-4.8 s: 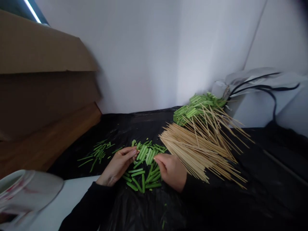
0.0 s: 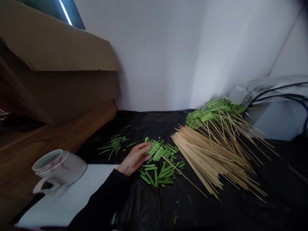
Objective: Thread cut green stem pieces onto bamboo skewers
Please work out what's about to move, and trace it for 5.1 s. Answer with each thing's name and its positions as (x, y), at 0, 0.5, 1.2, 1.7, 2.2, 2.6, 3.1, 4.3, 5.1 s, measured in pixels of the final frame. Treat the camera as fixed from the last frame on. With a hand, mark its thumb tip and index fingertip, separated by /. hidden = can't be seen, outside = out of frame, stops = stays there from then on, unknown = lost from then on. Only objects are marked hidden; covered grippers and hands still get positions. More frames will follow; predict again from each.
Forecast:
bamboo skewer loaded with green stems: (159, 153) (159, 151) (159, 152) (159, 153) (167, 146) (167, 147) (166, 149) (164, 151) (163, 151)
short green stem piece: hidden hidden hidden hidden hidden hidden (139, 151) (151, 148) (152, 149)
left hand: (152, 146)/(151, 145) (152, 146)/(151, 144) (157, 152)/(156, 142) (159, 153)/(157, 148) (148, 143)/(149, 142) (140, 147)/(140, 148) (140, 155)/(139, 156) (151, 147)/(152, 146) (152, 148)/(152, 146)

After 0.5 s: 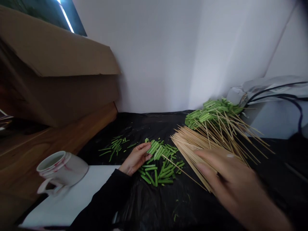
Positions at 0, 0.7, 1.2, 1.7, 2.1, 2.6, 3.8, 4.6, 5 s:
bamboo skewer loaded with green stems: (159, 152) (159, 153) (159, 154) (166, 147) (167, 147) (166, 150) (164, 151) stops
short green stem piece: hidden hidden hidden hidden hidden (140, 152) (151, 149) (152, 150) (153, 151)
left hand: (152, 147)/(151, 145) (157, 152)/(156, 143) (158, 153)/(157, 148) (149, 144)/(149, 143) (141, 148)/(141, 149) (141, 156)/(140, 157) (152, 148)/(152, 147) (152, 149)/(152, 147) (153, 150)/(153, 149)
right hand: (190, 167)/(185, 156) (169, 160)/(167, 164) (169, 159)/(166, 164) (177, 151)/(174, 153) (179, 151)/(175, 150) (178, 153)/(173, 152) (177, 156)/(171, 154) (176, 157)/(170, 155) (176, 157)/(169, 156)

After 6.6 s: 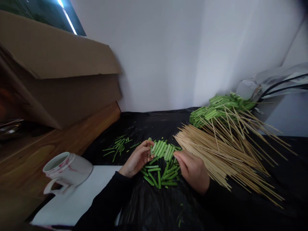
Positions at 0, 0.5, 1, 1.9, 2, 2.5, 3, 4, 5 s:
bamboo skewer loaded with green stems: (165, 151) (162, 150) (148, 139) (227, 104) (235, 100) hidden hidden hidden hidden
short green stem piece: (154, 148) (151, 145) (138, 135) hidden hidden hidden hidden hidden hidden
left hand: (153, 147)/(154, 146) (155, 148)/(152, 152) (142, 138)/(135, 146) (155, 147)/(156, 145) (160, 153)/(160, 150) (162, 159)/(163, 156) (161, 157)/(163, 156) stops
right hand: (178, 157)/(172, 156) (178, 157)/(172, 155) (186, 148)/(182, 149) unknown

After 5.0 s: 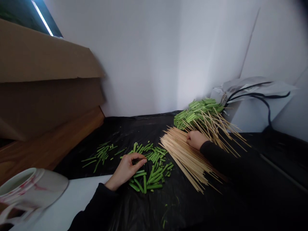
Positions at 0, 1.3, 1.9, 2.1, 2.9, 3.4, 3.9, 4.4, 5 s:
right hand: (189, 140)/(189, 141) (189, 139)/(186, 139) (184, 140)/(185, 139) (186, 135)/(186, 136) (184, 139)/(186, 141) (182, 137)/(183, 137) (182, 138)/(183, 137) (181, 138)/(182, 138) (178, 139)/(183, 137)

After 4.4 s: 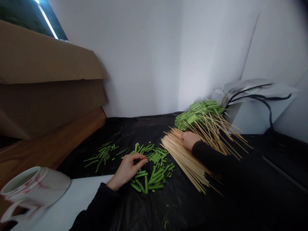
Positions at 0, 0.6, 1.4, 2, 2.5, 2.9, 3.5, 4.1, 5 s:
thin bamboo skewer: hidden hidden hidden hidden hidden (185, 130) (160, 153) (159, 154) (156, 157)
pale green stem piece with bud: hidden hidden hidden hidden hidden hidden (127, 158) (139, 150) (140, 154)
left hand: (147, 160)/(148, 161) (146, 159)/(147, 161) (146, 159)/(147, 161) (146, 159)/(147, 161) (146, 160)/(147, 161) (141, 154)/(142, 153) (132, 159)/(135, 158) (139, 153)/(139, 150) (142, 155)/(140, 153)
right hand: (182, 139)/(183, 139) (179, 140)/(183, 138) (178, 140)/(180, 136) (180, 136)/(184, 137) (183, 135)/(186, 138) (182, 129)/(180, 133) (164, 156)/(160, 151) (167, 158)/(160, 152) (166, 161)/(159, 155)

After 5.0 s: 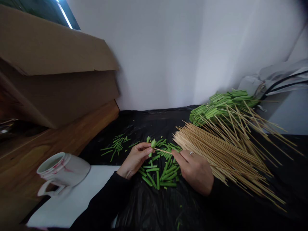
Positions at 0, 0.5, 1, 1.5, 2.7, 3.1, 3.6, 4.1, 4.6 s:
thin bamboo skewer: (169, 153) (170, 156) (169, 157) (168, 159) (173, 151) (172, 150) (170, 151) stops
pale green stem piece with bud: (152, 148) (155, 152) (155, 153) (164, 157) (170, 151) stops
left hand: (154, 150)/(152, 147) (156, 154)/(154, 150) (156, 156)/(155, 152) (163, 160)/(163, 155) (147, 145)/(150, 139) (151, 145)/(154, 143) (152, 146)/(151, 143) stops
right hand: (180, 158)/(173, 151) (178, 161)/(171, 155) (176, 161)/(170, 155) (172, 162)/(166, 158) (181, 157)/(172, 149) (181, 158)/(172, 147) (181, 159)/(171, 149) (179, 160)/(171, 149) (182, 160)/(171, 151)

